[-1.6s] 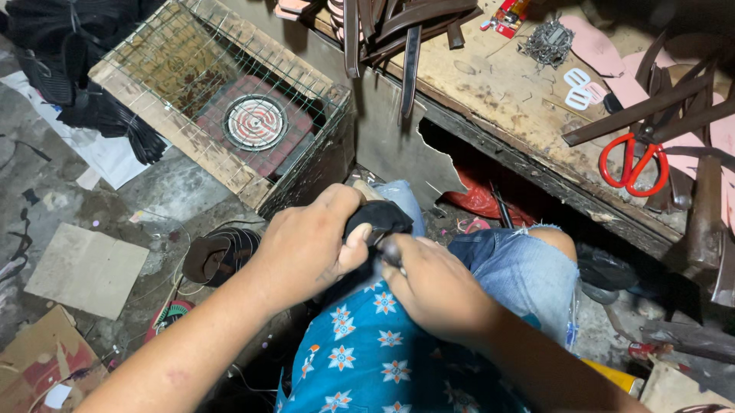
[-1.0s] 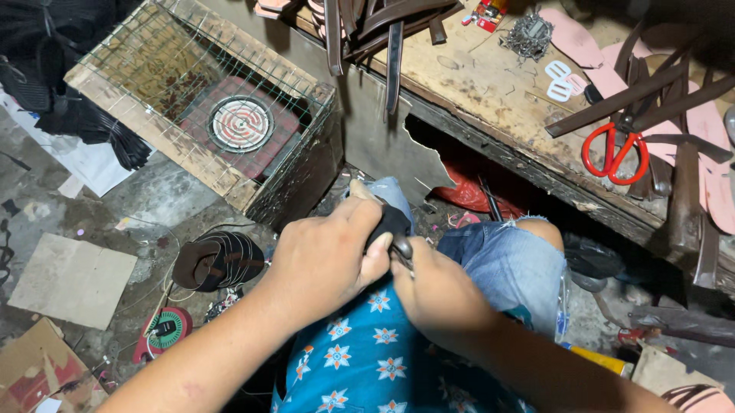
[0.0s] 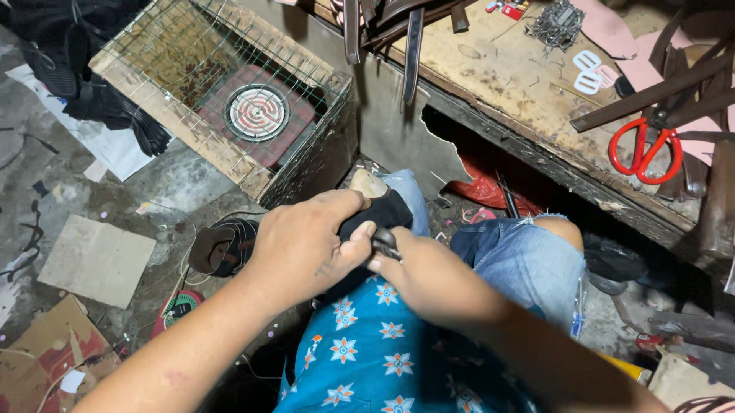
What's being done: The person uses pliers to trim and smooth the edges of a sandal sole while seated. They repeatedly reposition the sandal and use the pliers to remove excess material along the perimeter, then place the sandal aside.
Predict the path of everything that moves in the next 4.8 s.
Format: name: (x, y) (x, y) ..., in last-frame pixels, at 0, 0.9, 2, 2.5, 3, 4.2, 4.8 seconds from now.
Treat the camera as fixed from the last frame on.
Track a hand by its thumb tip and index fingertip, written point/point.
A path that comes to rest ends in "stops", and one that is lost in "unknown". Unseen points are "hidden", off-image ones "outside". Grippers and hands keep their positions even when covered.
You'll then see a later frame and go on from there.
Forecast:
black shoe with pink insole on a wooden last: (379, 215) (436, 211) (438, 218) (444, 211) (446, 211) (449, 209) (424, 263)
metal pincer pliers with gray handles: (387, 244) (420, 262) (428, 262) (424, 249) (421, 249) (419, 260) hidden
left hand: (373, 230)/(362, 209) (401, 217)/(405, 201) (402, 238)/(399, 219) (411, 233)/(412, 209) (409, 236)/(410, 213) (411, 237)/(405, 209) (409, 231)/(394, 227)
right hand: (372, 264)/(388, 253) (416, 274)/(399, 258) (423, 291)/(415, 268) (431, 271)/(435, 241) (428, 268)/(433, 250) (425, 276)/(431, 258) (664, 229)/(732, 218)

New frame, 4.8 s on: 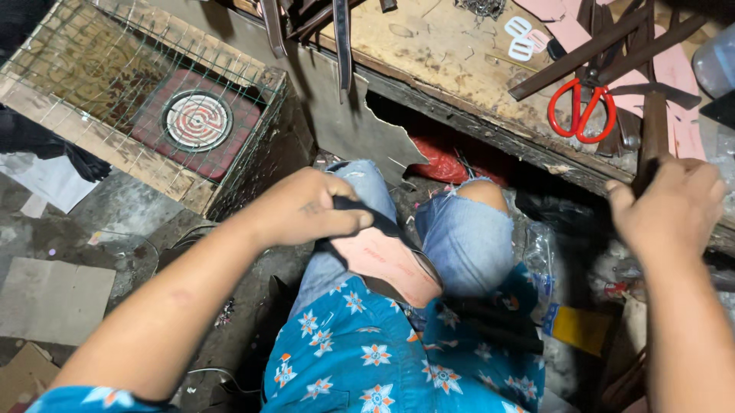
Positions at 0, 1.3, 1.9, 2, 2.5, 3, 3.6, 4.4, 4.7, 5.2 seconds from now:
black shoe with pink insole on a wooden last: (379, 252) (394, 230) (391, 227) (395, 232) (379, 223) (356, 206) (387, 197) (316, 162) (336, 158) (328, 164)
wooden-handled hammer with long metal head: (653, 149) (524, 215) (423, 195) (496, 199) (501, 185) (460, 209) (560, 215) (627, 112) (637, 130) (637, 130)
left hand: (359, 223)/(346, 221) (352, 159)/(375, 166) (343, 152)/(375, 165) (342, 152)/(376, 164) (370, 208)/(370, 184) (369, 222)/(369, 191) (401, 214)/(399, 179) (326, 175)/(294, 131) (349, 179)/(318, 129) (332, 170)/(298, 135)
right hand: (605, 183)/(664, 163) (461, 242)/(470, 241) (437, 242)/(451, 240) (456, 222)/(451, 229) (488, 219)/(474, 187) (463, 245)/(480, 182) (538, 246)/(553, 206) (612, 125)/(639, 91) (444, 177)/(445, 162) (404, 204)/(400, 187)

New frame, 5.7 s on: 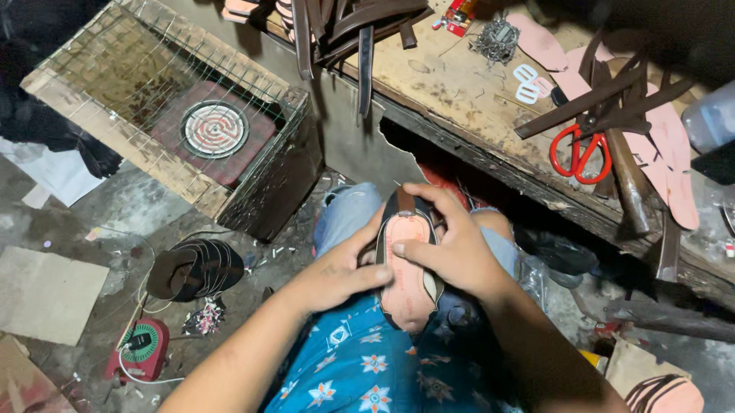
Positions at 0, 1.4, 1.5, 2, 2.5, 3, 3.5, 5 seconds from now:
black shoe with pink insole on a wooden last: (408, 258) (435, 265) (438, 267) (440, 266) (441, 266) (420, 218) (389, 251) (430, 247)
metal pincer pliers with gray handles: hidden hidden hidden hidden hidden (473, 319) (475, 323) (485, 303)
left hand: (387, 275)/(390, 205) (451, 266)/(451, 196) (455, 260)/(452, 194) (457, 256)/(457, 196) (458, 263)/(459, 198) (426, 265)/(413, 168) (397, 281)/(386, 205) (426, 270)/(425, 204)
right hand: (405, 249)/(410, 189) (468, 249)/(471, 235) (468, 238)/(474, 226) (473, 226)/(478, 216) (477, 226)/(482, 221) (482, 318)/(497, 292) (481, 350)/(478, 312) (476, 327)/(473, 305)

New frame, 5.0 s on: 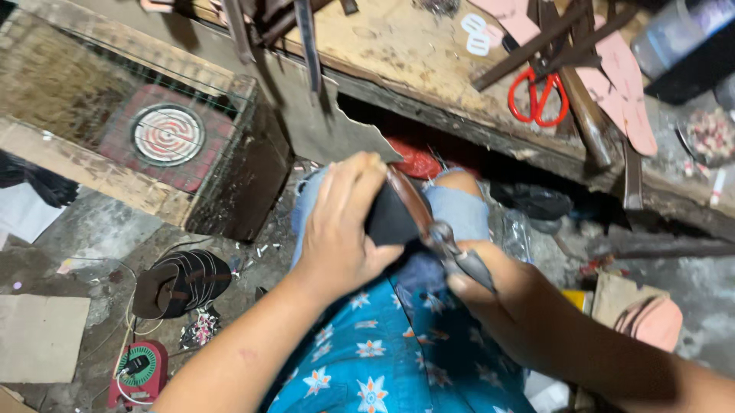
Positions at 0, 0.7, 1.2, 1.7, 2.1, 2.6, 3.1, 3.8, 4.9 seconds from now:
black shoe with pink insole on a wooden last: (396, 212) (340, 142) (340, 154) (356, 197) (358, 209) (353, 167) (359, 139) (395, 200) (397, 248)
metal pincer pliers with gray handles: (459, 257) (383, 168) (392, 213) (418, 239) (420, 256) (400, 212) (398, 188) (470, 250) (463, 297)
left hand: (398, 236)/(383, 169) (355, 153)/(323, 78) (342, 196)/(341, 108) (361, 236)/(382, 153) (365, 249)/(389, 168) (363, 195)/(355, 117) (373, 167)/(367, 84) (450, 217)/(465, 188) (442, 212)/(443, 169)
right hand: (454, 282)/(450, 261) (375, 196)/(377, 182) (409, 239)/(372, 215) (438, 272)/(412, 259) (429, 281)/(412, 301) (384, 221)/(379, 218) (387, 193)/(376, 203) (471, 249)/(447, 241) (464, 234)/(476, 202)

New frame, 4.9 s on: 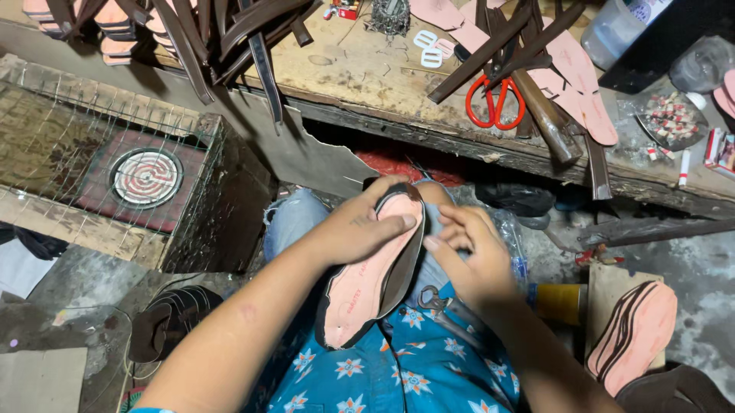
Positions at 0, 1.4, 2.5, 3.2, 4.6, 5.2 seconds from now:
black shoe with pink insole on a wooden last: (370, 266) (364, 271) (342, 259) (336, 262) (375, 242) (385, 212)
left hand: (409, 226)/(407, 184) (400, 238)/(388, 191) (341, 252)/(353, 220) (329, 256)/(341, 230) (360, 209)/(364, 211) (395, 218)/(381, 187)
right hand: (433, 245)/(441, 213) (420, 242)/(418, 242) (386, 225)/(371, 184) (372, 252)/(364, 193) (413, 225)/(414, 224) (445, 325)/(451, 293)

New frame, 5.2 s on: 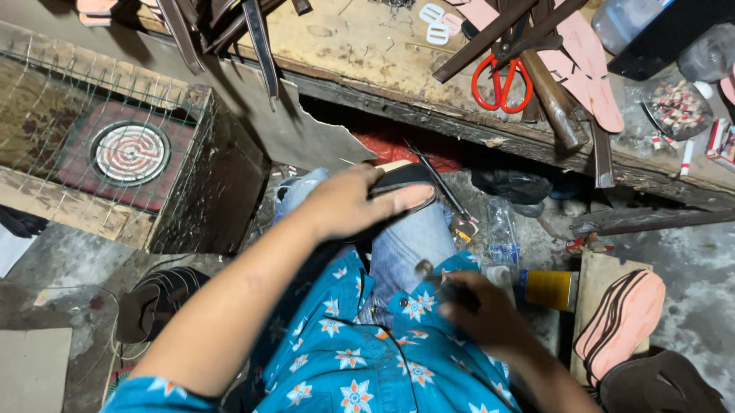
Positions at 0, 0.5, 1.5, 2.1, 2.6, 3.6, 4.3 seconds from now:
black shoe with pink insole on a wooden last: (385, 195) (371, 204) (380, 199) (387, 203) (379, 206) (339, 171) (363, 196)
metal pincer pliers with gray handles: (446, 287) (429, 226) (414, 219) (413, 223) (402, 214) (429, 214) (459, 166)
left hand: (395, 201)/(381, 169) (385, 220)/(389, 185) (388, 202)/(380, 186) (395, 191)/(379, 185) (373, 215)/(379, 174) (331, 212)/(309, 153) (310, 228)/(307, 195)
right hand: (443, 311)/(448, 279) (429, 245)/(432, 215) (417, 239)/(430, 226) (419, 243)/(420, 214) (404, 230)/(415, 215) (394, 245)/(406, 231) (438, 178)/(452, 174)

